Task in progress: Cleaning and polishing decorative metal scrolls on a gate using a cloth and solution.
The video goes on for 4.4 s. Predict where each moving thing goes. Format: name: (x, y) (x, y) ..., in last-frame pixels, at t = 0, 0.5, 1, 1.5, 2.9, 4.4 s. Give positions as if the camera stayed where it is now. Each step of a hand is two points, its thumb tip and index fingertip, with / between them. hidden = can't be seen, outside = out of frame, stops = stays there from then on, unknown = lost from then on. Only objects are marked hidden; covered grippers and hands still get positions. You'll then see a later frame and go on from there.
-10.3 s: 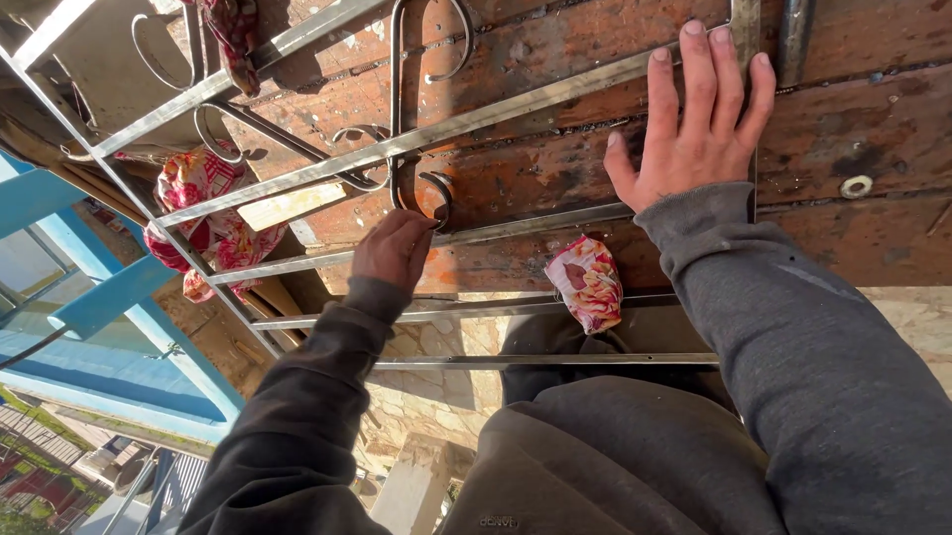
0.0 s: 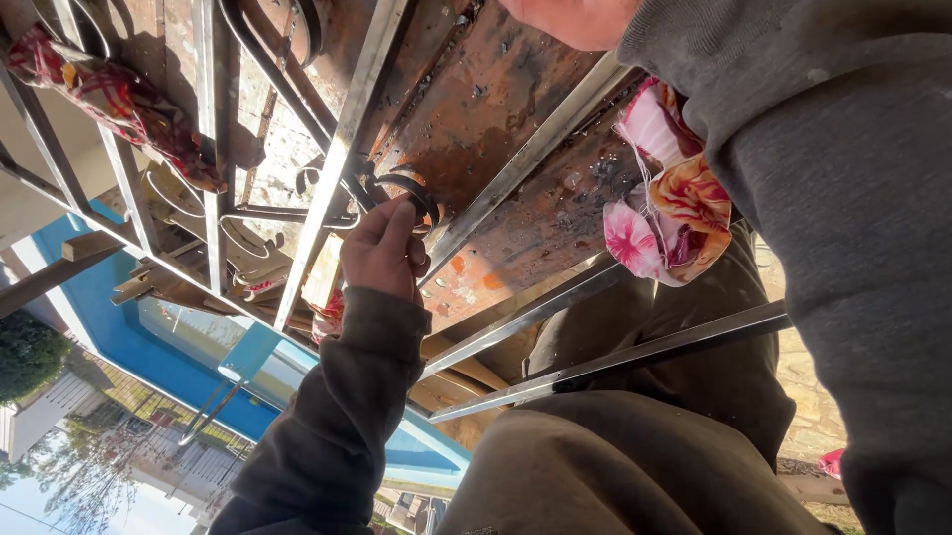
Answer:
small dark scouring pad: (421, 210) (426, 198) (438, 209) (424, 197) (413, 193) (435, 135)
left hand: (406, 210)/(416, 203) (419, 208)/(424, 202) (432, 222)/(436, 205) (458, 236)/(422, 193) (426, 263)/(429, 197) unknown

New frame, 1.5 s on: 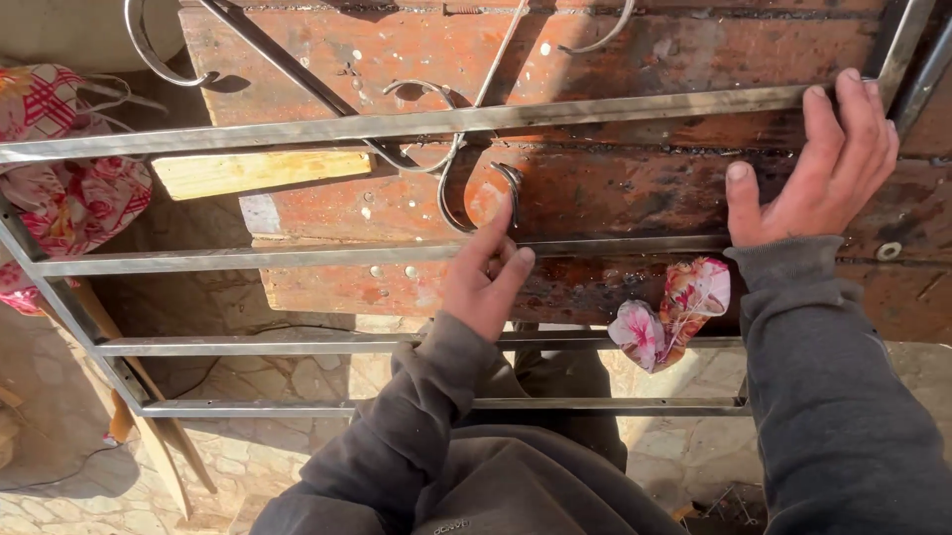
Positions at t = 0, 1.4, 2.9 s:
small dark scouring pad: (512, 204) (487, 188) (537, 161)
left hand: (526, 259)/(506, 198) (515, 270)/(486, 199) unknown
right hand: (736, 168)/(815, 92) (630, 174)/(690, 119) (522, 182)/(557, 190)

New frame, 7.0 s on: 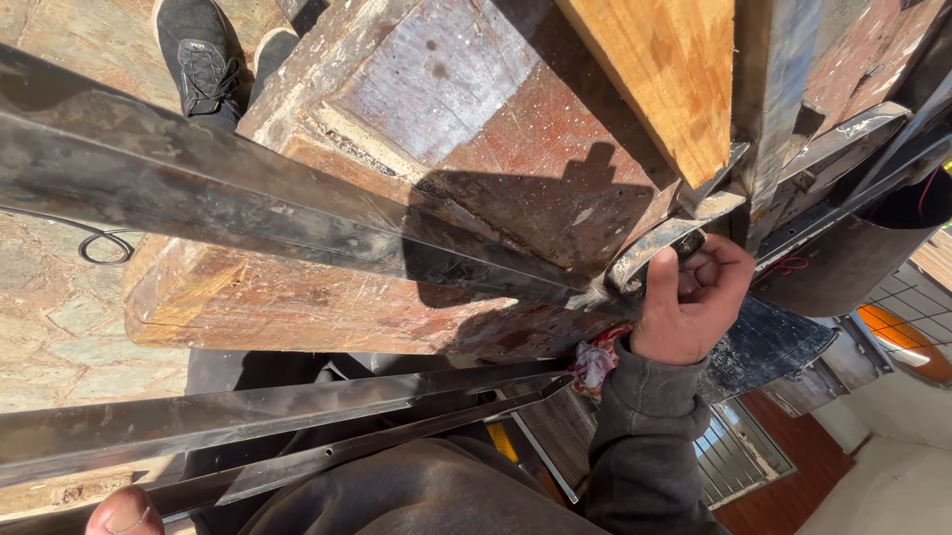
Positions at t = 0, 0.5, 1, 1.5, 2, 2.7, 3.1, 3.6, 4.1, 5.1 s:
pink floral cloth rag: (597, 361) (597, 361) (597, 361) (597, 361) (597, 361) (597, 361) (597, 361) (597, 361) (627, 343) (730, 207)
small dark scouring pad: (686, 247) (679, 254) (690, 246) (702, 241) (704, 242) (706, 244) (707, 239) (704, 243) (707, 286) (712, 351)
right hand: (671, 252)/(703, 245) (659, 260)/(655, 257) (672, 261)/(662, 264) (696, 233)/(706, 249) (698, 241)/(706, 272) (687, 256)/(696, 284) (694, 252)/(697, 280) (694, 244)/(707, 275) (747, 274)/(758, 269) (738, 355)/(700, 344)

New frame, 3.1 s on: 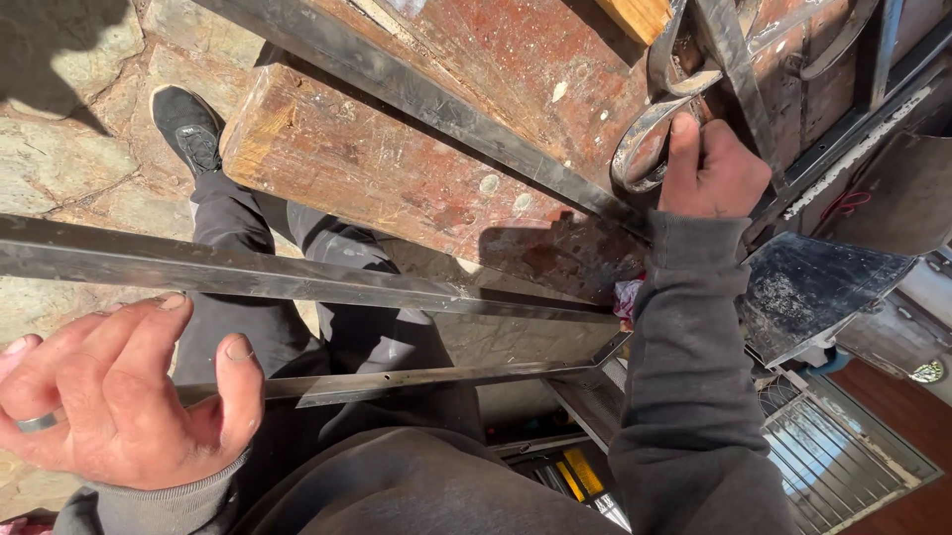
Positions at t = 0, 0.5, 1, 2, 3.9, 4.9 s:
pink floral cloth rag: (628, 299) (628, 299) (657, 273) (715, 80) (133, 304) (174, 337)
small dark scouring pad: (695, 113) (692, 117) (712, 172) (745, 257) (819, 312) (690, 138)
left hand: (231, 338)/(178, 301) (199, 347)/(150, 312) (655, 326)/(676, 305) (718, 177)/(733, 147) (137, 319)/(127, 300) (102, 409)/(80, 389)
right hand: (681, 126)/(697, 163) (679, 117)/(705, 154) (728, 117)/(745, 118) (772, 254)/(732, 257) (831, 322)/(832, 313) (682, 152)/(697, 161)

